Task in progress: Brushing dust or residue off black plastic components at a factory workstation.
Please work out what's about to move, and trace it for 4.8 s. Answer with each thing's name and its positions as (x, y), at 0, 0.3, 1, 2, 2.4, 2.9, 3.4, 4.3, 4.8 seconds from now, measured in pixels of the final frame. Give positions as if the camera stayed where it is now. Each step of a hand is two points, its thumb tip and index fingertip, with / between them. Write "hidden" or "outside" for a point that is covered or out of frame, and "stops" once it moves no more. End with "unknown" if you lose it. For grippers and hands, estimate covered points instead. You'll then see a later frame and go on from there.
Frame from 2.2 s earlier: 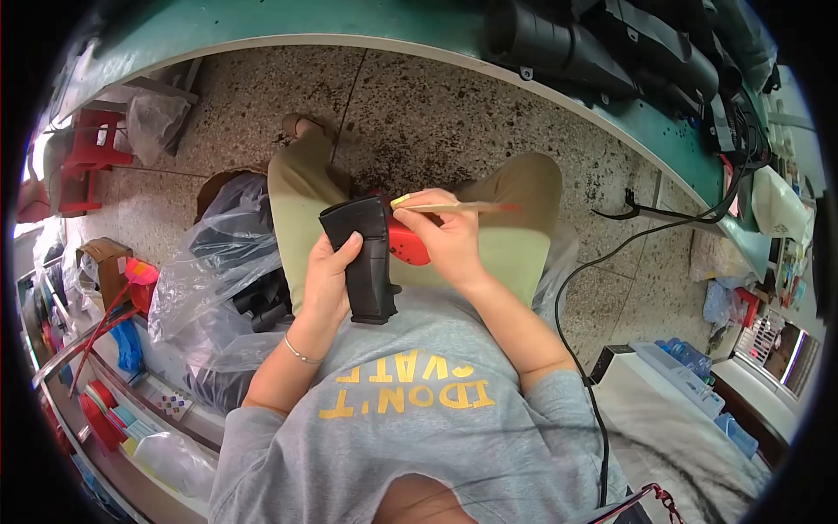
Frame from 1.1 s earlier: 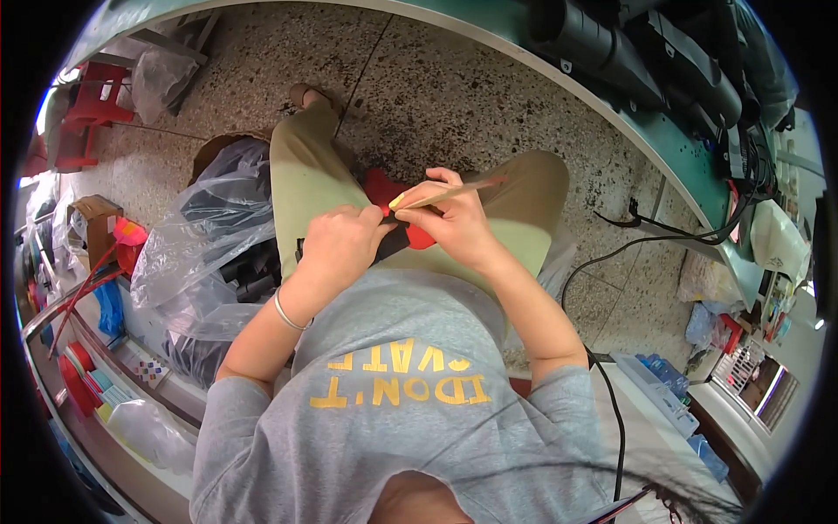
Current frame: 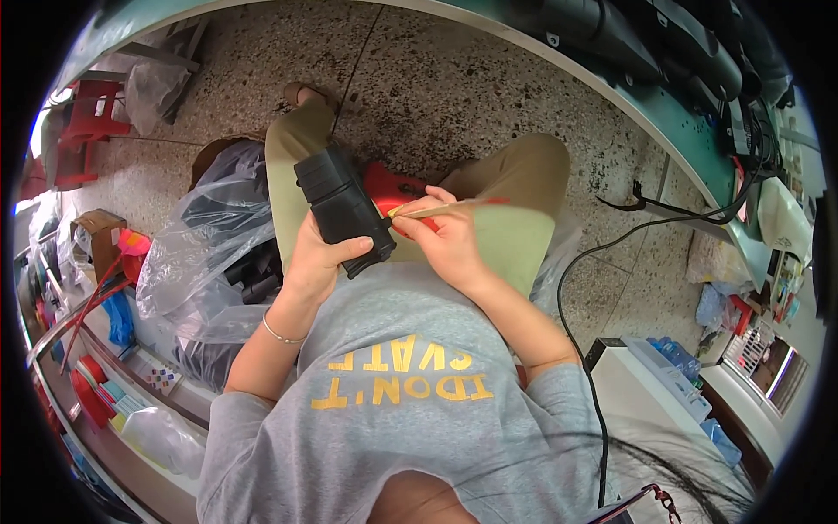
thin scraper blade with red end: (452, 207) (450, 190) (459, 188) (435, 182) (433, 180) (441, 182) (499, 151) (588, 64) (462, 133)
black plastic duct: (344, 212) (345, 211) (346, 203) (381, 242) (385, 243) (389, 246) (365, 250) hidden hidden
black plastic duct: hidden hidden hidden hidden hidden hidden hidden outside (343, 79)
left hand: (372, 243)/(357, 202) (375, 239)/(360, 200) (376, 231)/(360, 194) (376, 242)/(356, 198) (377, 241)/(357, 200) (379, 243)/(359, 207) (340, 248)/(328, 198) (263, 199)/(276, 125) (287, 62)/(329, 41)
right hand: (400, 220)/(400, 216) (398, 217)/(396, 216) (405, 208)/(400, 206) (381, 213)/(379, 207) (383, 211)/(378, 208) (387, 215)/(386, 211) (445, 151)/(443, 150) (412, 27)/(412, 25) (402, 161)/(408, 158)

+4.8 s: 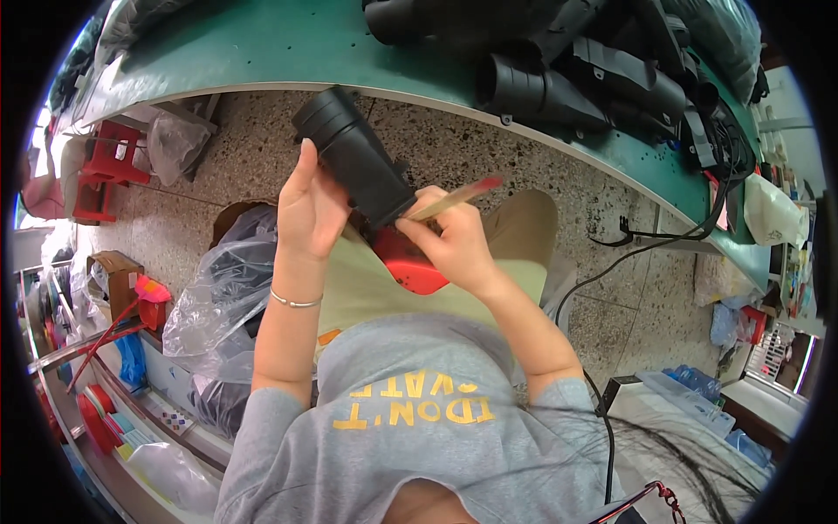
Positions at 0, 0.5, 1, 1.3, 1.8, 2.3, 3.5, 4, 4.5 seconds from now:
thin scraper blade with red end: (453, 199) (464, 260) (465, 226) (438, 244) (447, 268) (424, 238) (456, 254) (505, 244) (435, 239)
black plastic duct: (355, 157) (373, 280) (375, 287) (373, 277) (381, 298) (383, 296) (360, 263) (380, 279) (391, 297)
left hand: (310, 142)/(342, 124) (367, 254)/(374, 245) (372, 260)/(380, 253) (371, 256)/(376, 249) (391, 275)/(376, 275) (397, 285)/(383, 283) (389, 284)/(363, 250) (370, 285)/(343, 248) (385, 295)/(366, 267)
right hand: (406, 226)/(411, 223) (415, 246)/(416, 236) (411, 243)/(408, 235) (409, 229)/(409, 229) (405, 260)/(407, 255) (402, 264)/(401, 263) (409, 271)/(407, 273) (448, 229)/(451, 225) (389, 267)/(386, 264)

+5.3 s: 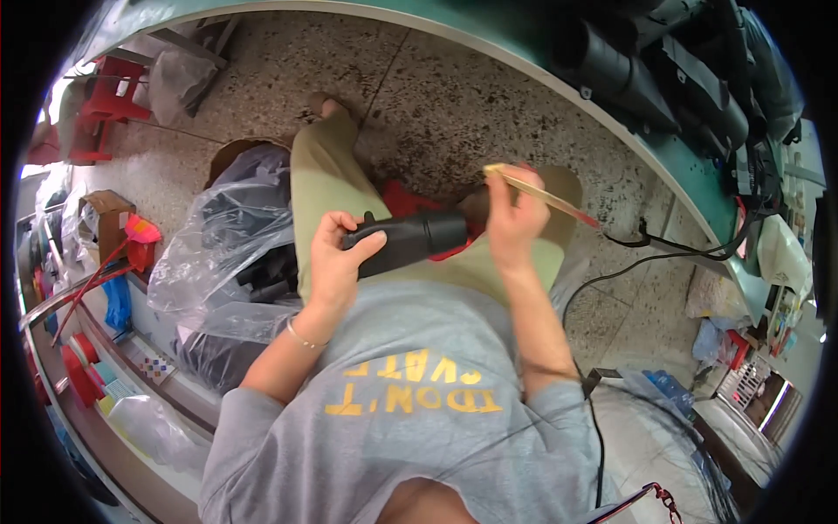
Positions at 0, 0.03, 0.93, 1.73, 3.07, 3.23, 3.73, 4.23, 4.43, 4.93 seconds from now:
thin scraper blade with red end: (547, 199) (551, 208) (457, 203) (529, 182) (417, 208) (572, 188) (756, 223) hidden (504, 288) (467, 208)
black plastic duct: (403, 241) (402, 235) (408, 264) (405, 241) (404, 256) (289, 278) hidden hidden hidden hidden
black plastic duct: hidden hidden hidden hidden hidden hidden hidden hidden (425, 145) (392, 235)
left hand: (389, 240)/(362, 227) (386, 240)/(359, 229) (400, 259)/(383, 239) (383, 239)/(355, 227) (366, 201)/(373, 206) (273, 237)/(278, 247) (198, 216)/(191, 222) (379, 219)/(370, 165) (430, 193)/(405, 105) (374, 207)/(388, 199)
right hand: (465, 178)/(467, 182) (475, 187)/(477, 188) (407, 230)/(404, 229) (477, 172)/(476, 168) (401, 260)/(403, 249) (472, 192)/(476, 186) (716, 126)/(721, 132) (762, 101)/(767, 107) (472, 205)/(480, 204) (421, 212)/(417, 205)

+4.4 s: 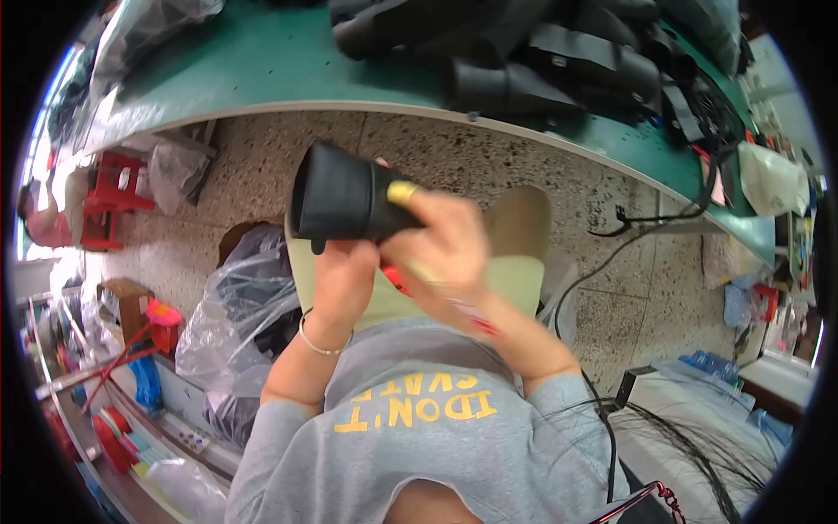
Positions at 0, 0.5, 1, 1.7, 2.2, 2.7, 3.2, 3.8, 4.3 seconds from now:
thin scraper blade with red end: (452, 299) (432, 244) (447, 246) (457, 232) (427, 237) (484, 222) (445, 252) (503, 236) (417, 241)
black plastic duct: (360, 200) (376, 282) (367, 296) (356, 297) (382, 295) (365, 307) (355, 271) (388, 277) (386, 301)
left hand: (371, 235)/(346, 173) (355, 261)/(368, 252) (362, 272)/(369, 266) (345, 260)/(350, 269) (388, 285)/(373, 287) (367, 314)/(363, 285) (375, 294)/(355, 259) (371, 297)/(348, 260) (383, 303)/(358, 271)
right hand: (409, 237)/(410, 235) (393, 257)/(389, 251) (397, 254)/(395, 246) (425, 218)/(427, 216) (397, 271)/(394, 266) (437, 233)/(437, 231) (401, 276)/(397, 274) (439, 223)/(441, 220) (379, 276)/(378, 273)

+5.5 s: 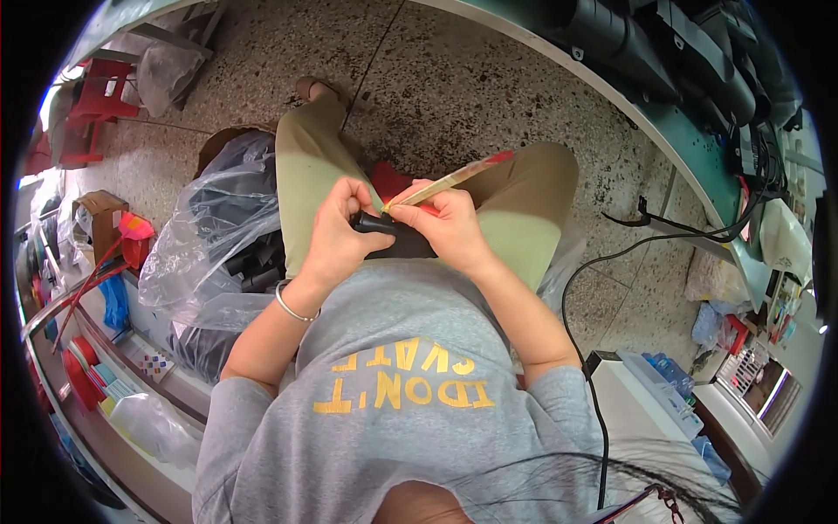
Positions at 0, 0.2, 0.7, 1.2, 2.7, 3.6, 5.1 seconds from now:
thin scraper blade with red end: (452, 179) (463, 155) (458, 198) (424, 172) (487, 199) (466, 151) (457, 232)
black plastic duct: hidden hidden hidden hidden (374, 227) (362, 220) (347, 206)
left hand: (389, 242)/(369, 203) (389, 242)/(365, 208) (394, 246)/(377, 195) (388, 241)/(368, 203) (366, 194)/(375, 182) (356, 190)/(368, 182) (370, 238)/(362, 200)
right hand: (396, 211)/(394, 210) (430, 171)/(433, 173) (405, 210)/(406, 206) (409, 181)/(412, 180) (450, 185)/(453, 179) (446, 152)/(446, 152) (411, 223)/(410, 217)

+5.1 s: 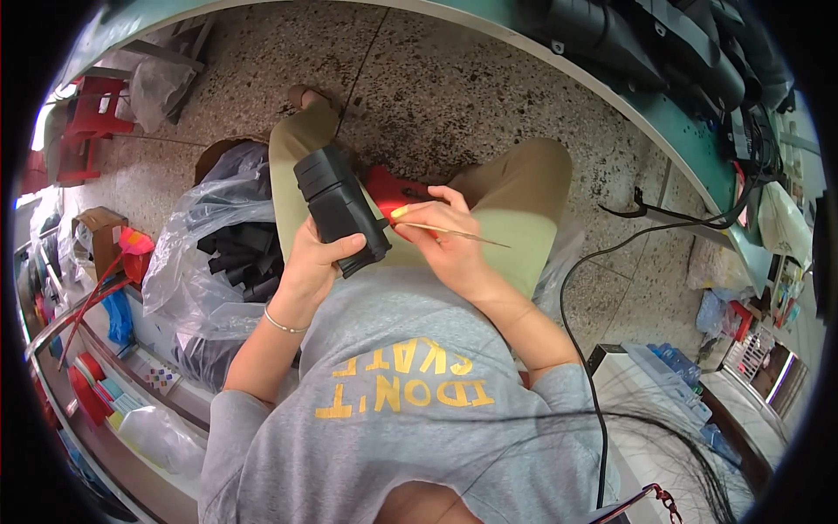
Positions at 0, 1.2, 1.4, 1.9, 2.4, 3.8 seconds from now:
thin scraper blade with red end: (452, 232) (443, 222) (460, 212) (417, 175) (685, 209) (455, 206)
black plastic duct: (342, 211) (361, 230) (373, 252) (376, 249) (238, 253) (226, 271)
left hand: (366, 241)/(357, 204) (362, 228)/(331, 185) (375, 234)/(347, 195) (377, 232)/(353, 197) (219, 241)/(209, 230) (358, 193)/(368, 184)
right hand: (406, 225)/(404, 219) (399, 215)/(401, 207) (395, 219)/(395, 212) (386, 193)/(389, 194) (631, 132)/(641, 126) (405, 184)/(409, 177)

